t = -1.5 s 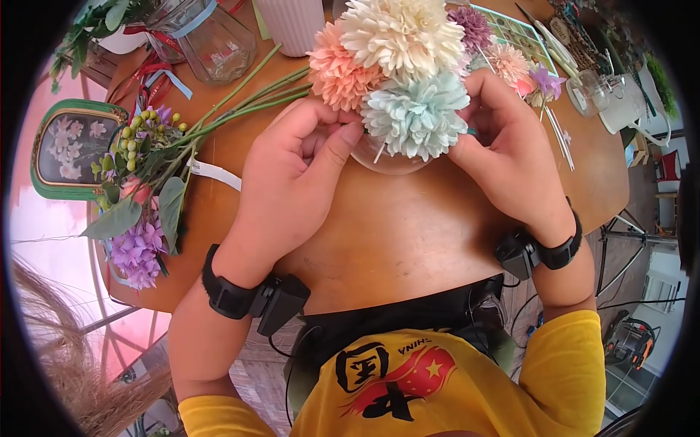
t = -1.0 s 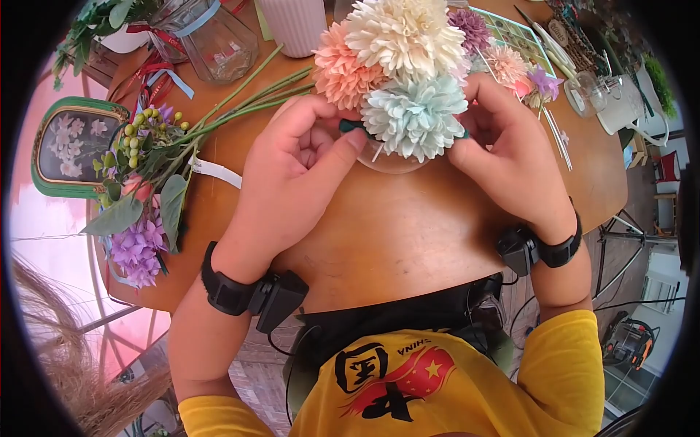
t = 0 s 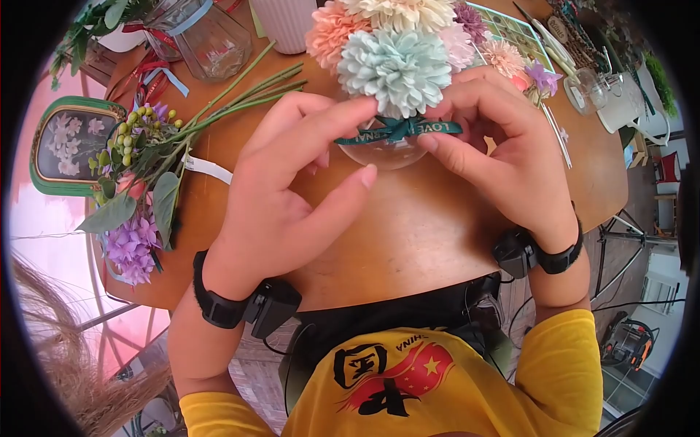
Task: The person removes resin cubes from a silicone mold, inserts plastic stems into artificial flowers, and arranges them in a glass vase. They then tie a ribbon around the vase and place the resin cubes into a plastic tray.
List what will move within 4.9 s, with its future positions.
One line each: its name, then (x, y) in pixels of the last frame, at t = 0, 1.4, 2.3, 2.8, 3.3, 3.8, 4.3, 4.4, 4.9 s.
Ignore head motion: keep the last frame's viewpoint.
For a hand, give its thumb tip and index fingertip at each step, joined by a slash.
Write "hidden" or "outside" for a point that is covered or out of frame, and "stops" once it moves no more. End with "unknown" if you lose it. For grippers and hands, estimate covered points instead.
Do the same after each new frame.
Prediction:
teal printed ribbon: (399, 130) (394, 138) (393, 144) (394, 145) (386, 145) (369, 142) (393, 149) (393, 149) (383, 145)
left hand: (355, 182)/(373, 111) (346, 126)/(344, 109) (344, 136)/(351, 128) (357, 145)/(353, 131) (355, 144)/(355, 134) (363, 155)/(350, 121) (369, 152)/(363, 133) (365, 153)/(364, 125) (360, 154)/(351, 138)
right hand: (435, 144)/(439, 121) (444, 148)/(445, 136) (436, 145)/(444, 129) (434, 148)/(431, 119) (434, 144)/(427, 111) stops

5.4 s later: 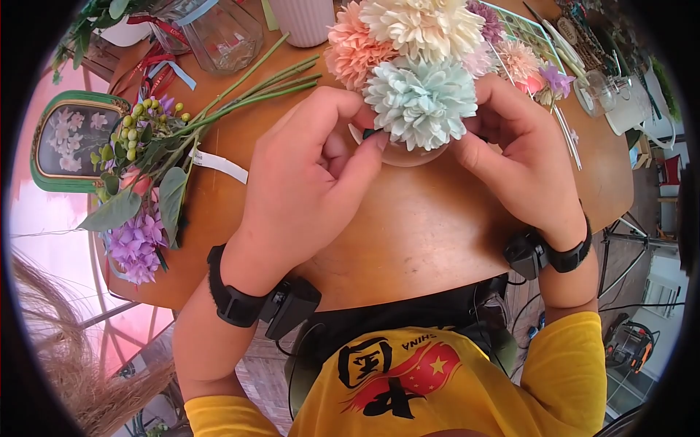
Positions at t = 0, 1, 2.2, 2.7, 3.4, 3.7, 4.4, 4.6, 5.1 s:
teal printed ribbon: (374, 134) (356, 115) (351, 112) (349, 108) (404, 117) (405, 118) (419, 119) (418, 119) (413, 113)
left hand: (371, 145)/(360, 127) (359, 121)/(348, 103) (334, 119)/(322, 99) (336, 138)/(347, 134) (375, 156)/(387, 63) (382, 143)/(390, 66) (392, 120)/(381, 55) (392, 117)/(378, 52) (383, 109)/(372, 58)
right hand: (458, 141)/(445, 111) (456, 135)/(475, 118) (475, 130)/(498, 114) (469, 128)/(495, 120) (451, 151)/(455, 131) (447, 141)/(448, 121) (444, 140)/(441, 126) (439, 139)/(439, 124) (446, 138)/(445, 123)

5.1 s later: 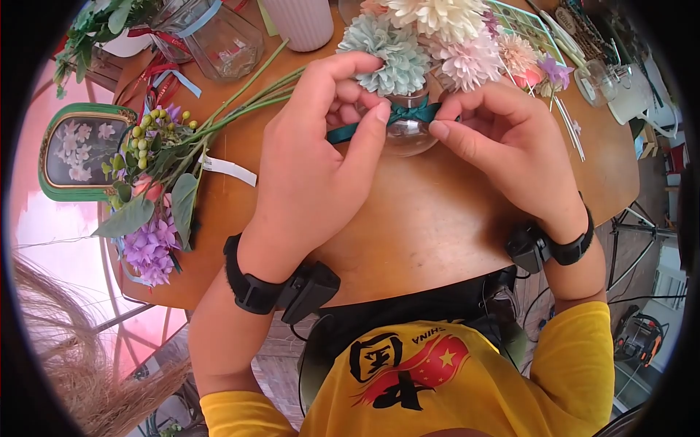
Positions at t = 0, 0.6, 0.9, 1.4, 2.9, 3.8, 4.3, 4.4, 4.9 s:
teal printed ribbon: (411, 113) (411, 113) (410, 114) (411, 114) (426, 117) stops
left hand: (381, 111)/(368, 62) (388, 116)/(371, 64) (387, 115)/(370, 62) (381, 116)/(370, 61) (341, 125)/(406, 112) (338, 129)/(407, 113) (340, 136)/(409, 115) stops
right hand: (445, 135)/(444, 121) (445, 134)/(437, 118) (444, 135)/(437, 118) (441, 140)/(439, 124) (458, 141)/(442, 111) (449, 154)/(455, 130) (442, 154)/(448, 126) (444, 156)/(447, 126) (473, 157)/(472, 150)

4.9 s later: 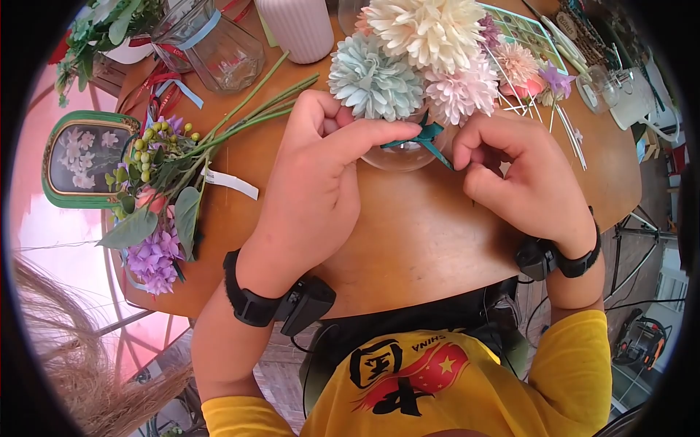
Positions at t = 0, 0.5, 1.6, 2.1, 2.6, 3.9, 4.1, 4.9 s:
round glass vase with pompom bouquet: (407, 85) (407, 85) (406, 85) (405, 82) (409, 83) (399, 72) (395, 60) (374, 44)
teal printed ribbon: (425, 134) (418, 132) (413, 133) (413, 134) (415, 135) (395, 97) (388, 82) (388, 82)
left hand: (339, 157)/(408, 133) (348, 148)/(382, 136) (379, 150)/(366, 141) (378, 151)/(365, 142) (367, 148)/(357, 143) (357, 132)/(366, 129) (358, 131)/(367, 117) (348, 130)/(322, 78)
right hand: (472, 172)/(471, 165) (468, 166)/(460, 150) (448, 137)/(455, 134) (447, 142)/(465, 131) (459, 141)/(482, 123) (440, 148)/(424, 115) (439, 147)/(420, 112) (464, 134)/(450, 123)

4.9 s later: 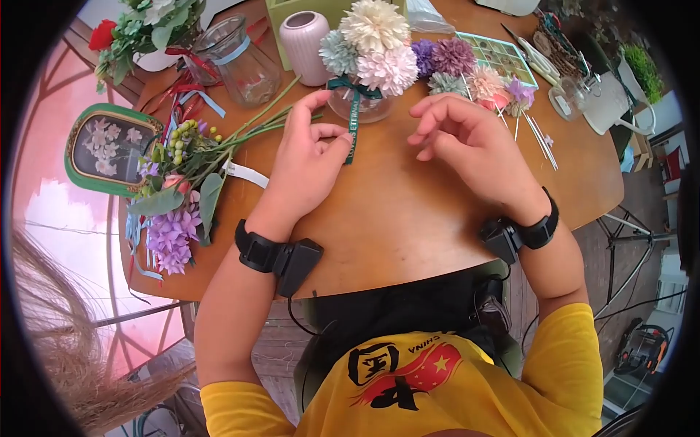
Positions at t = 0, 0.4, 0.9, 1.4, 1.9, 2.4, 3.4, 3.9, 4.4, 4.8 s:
round glass vase with pompom bouquet: (365, 72) (358, 68) (364, 73) (390, 78) (415, 69) (441, 56) stops
teal printed ribbon: (355, 90) (356, 89) (382, 95) (424, 99) (447, 83) stops
clear glass vase with flared rim: (383, 16) (383, 16) (383, 16) (361, 29) (359, 33) (357, 42) (365, 128) (379, 145) stops
peach pompom flower: (485, 84) (485, 84) (485, 84) (485, 84) (485, 84) (485, 84) (485, 84) (485, 84) (503, 75) (517, 51)
coral rose on white stem: (494, 102) (494, 102) (494, 102) (494, 102) (494, 102) (494, 102) (494, 102) (494, 102) (502, 95) (512, 72)
left hand: (346, 137)/(327, 98) (348, 144)/(325, 91) (354, 149)/(341, 89) (383, 183)/(394, 116) (415, 162)/(423, 92) (408, 150)/(411, 123) (387, 200)/(370, 107) (394, 218)/(383, 123) unknown
right hand: (432, 136)/(421, 128) (448, 111)/(436, 97) outside (366, 0)/outside (357, 4)/outside (361, 20)/(374, 19) (439, 86)/(433, 67) (503, 122)/(516, 119) (510, 105)/(519, 106) (513, 89)/(522, 92)

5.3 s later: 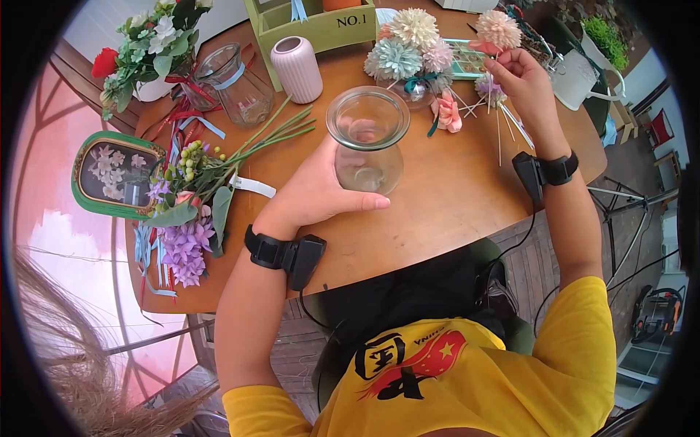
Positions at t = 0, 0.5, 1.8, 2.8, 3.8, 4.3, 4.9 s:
peach pompom flower: (498, 31) (502, 35) (488, 13) (340, 140) stops
coral rose on white stem: (486, 48) (477, 56) (415, 142) stops
small lilac flower on white stem: (488, 84) (488, 84) (488, 84) (488, 84) (502, 65) (468, 107) (468, 107)
small pale green pompom flower: (494, 95) (494, 95) (494, 95) (494, 95) (494, 95) (487, 95) (510, 46)
right hand: (488, 62)/(495, 65) (486, 77)/(492, 74) (443, 61)/outside (422, 136)/(392, 98) (499, 95)/(512, 98) (487, 99)/(483, 97) (495, 76)/(503, 78)

